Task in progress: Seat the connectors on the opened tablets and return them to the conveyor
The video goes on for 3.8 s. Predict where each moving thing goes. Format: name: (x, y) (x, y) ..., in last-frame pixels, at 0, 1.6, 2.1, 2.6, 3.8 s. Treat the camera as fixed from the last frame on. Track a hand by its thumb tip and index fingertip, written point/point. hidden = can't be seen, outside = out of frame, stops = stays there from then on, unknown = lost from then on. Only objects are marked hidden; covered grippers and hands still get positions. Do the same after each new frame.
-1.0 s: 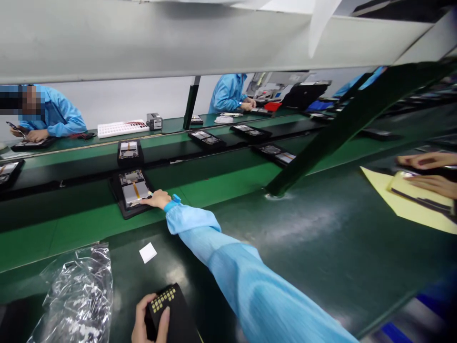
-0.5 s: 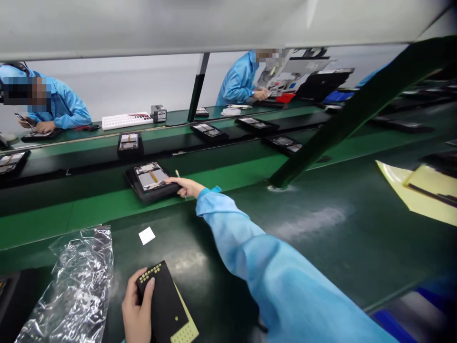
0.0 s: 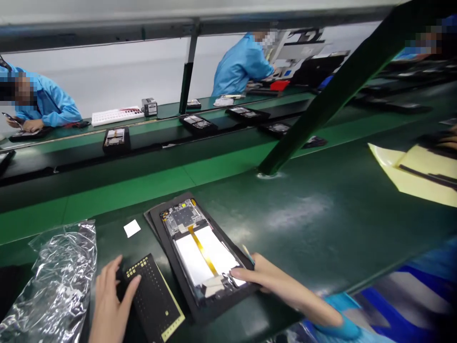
small white square backing sheet: (131, 228) hidden hidden (128, 239) (128, 239)

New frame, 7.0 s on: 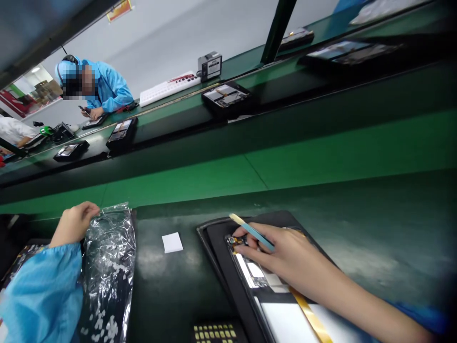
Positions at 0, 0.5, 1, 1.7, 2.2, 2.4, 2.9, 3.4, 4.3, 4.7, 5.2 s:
light blue tweezers: (253, 233) (253, 233) (250, 232) (251, 226) (248, 225) (248, 224) (248, 222) (244, 220) (243, 221) (253, 224) (246, 228)
clear plastic bag of small parts: (109, 272) (118, 268) (155, 241) stops
left hand: (97, 210)/(98, 214) (113, 247)/(121, 245) (206, 279)/(204, 247) (230, 243)/(228, 236) (237, 243)/(231, 235) (237, 245)/(229, 235) (234, 245)/(229, 235) stops

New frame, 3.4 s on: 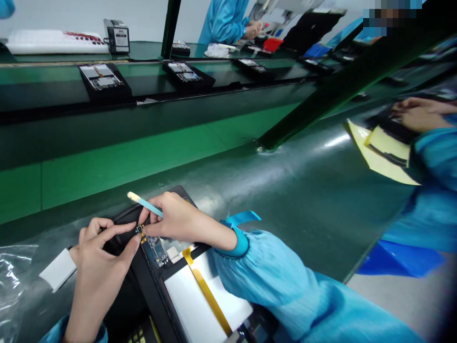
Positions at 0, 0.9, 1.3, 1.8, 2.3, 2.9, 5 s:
light blue tweezers: (146, 205) (146, 206) (153, 207) (149, 211) (135, 236) (140, 228) outside
right hand: (149, 230)/(144, 228) (149, 231)/(142, 228) (151, 226)/(146, 228) (147, 227)/(144, 226) (148, 228)/(150, 230) (142, 230)/(143, 231) outside

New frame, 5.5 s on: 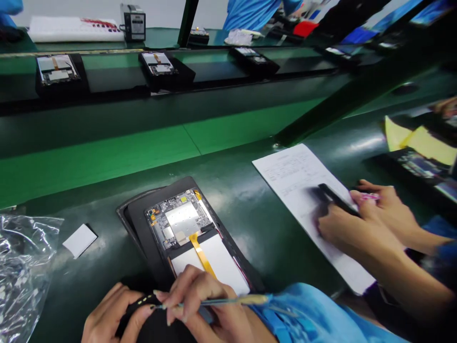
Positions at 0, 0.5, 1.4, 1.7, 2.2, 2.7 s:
light blue tweezers: (213, 302) (176, 182) (174, 185) (175, 186) (177, 186) (193, 170)
right hand: (181, 302)/(186, 322) (163, 195)/(168, 182) (163, 201)/(168, 193) (163, 200)/(168, 194) (163, 201)/(169, 194) (181, 175)/(190, 172)

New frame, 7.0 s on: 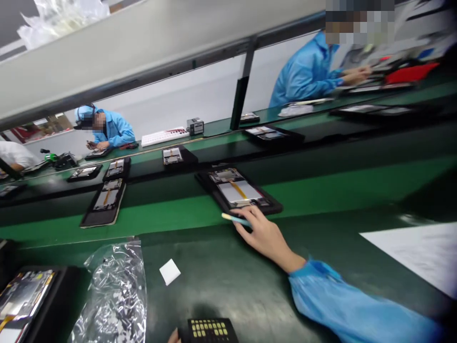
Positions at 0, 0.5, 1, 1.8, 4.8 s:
opened tablet on black tray: (238, 189) (255, 188) stops
light blue tweezers: (237, 220) (239, 263) (230, 264) (231, 289) (340, 251)
small white square backing sheet: (169, 272) (169, 272) (183, 280) (194, 294) (182, 273)
right hand: (238, 220)/(232, 212) (228, 256)/(212, 250) (218, 258)/(215, 267) (205, 285)/(204, 289) (320, 240)/(328, 248)

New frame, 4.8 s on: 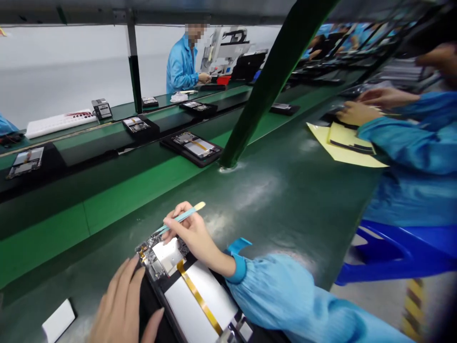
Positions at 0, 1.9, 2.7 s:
light blue tweezers: (180, 218) (167, 225) (148, 243)
left hand: (156, 307)/(151, 269) (120, 335)/(115, 297) (143, 255)/(142, 255)
right hand: (166, 217)/(178, 216) (160, 233)/(148, 238) (143, 250)/(146, 250)

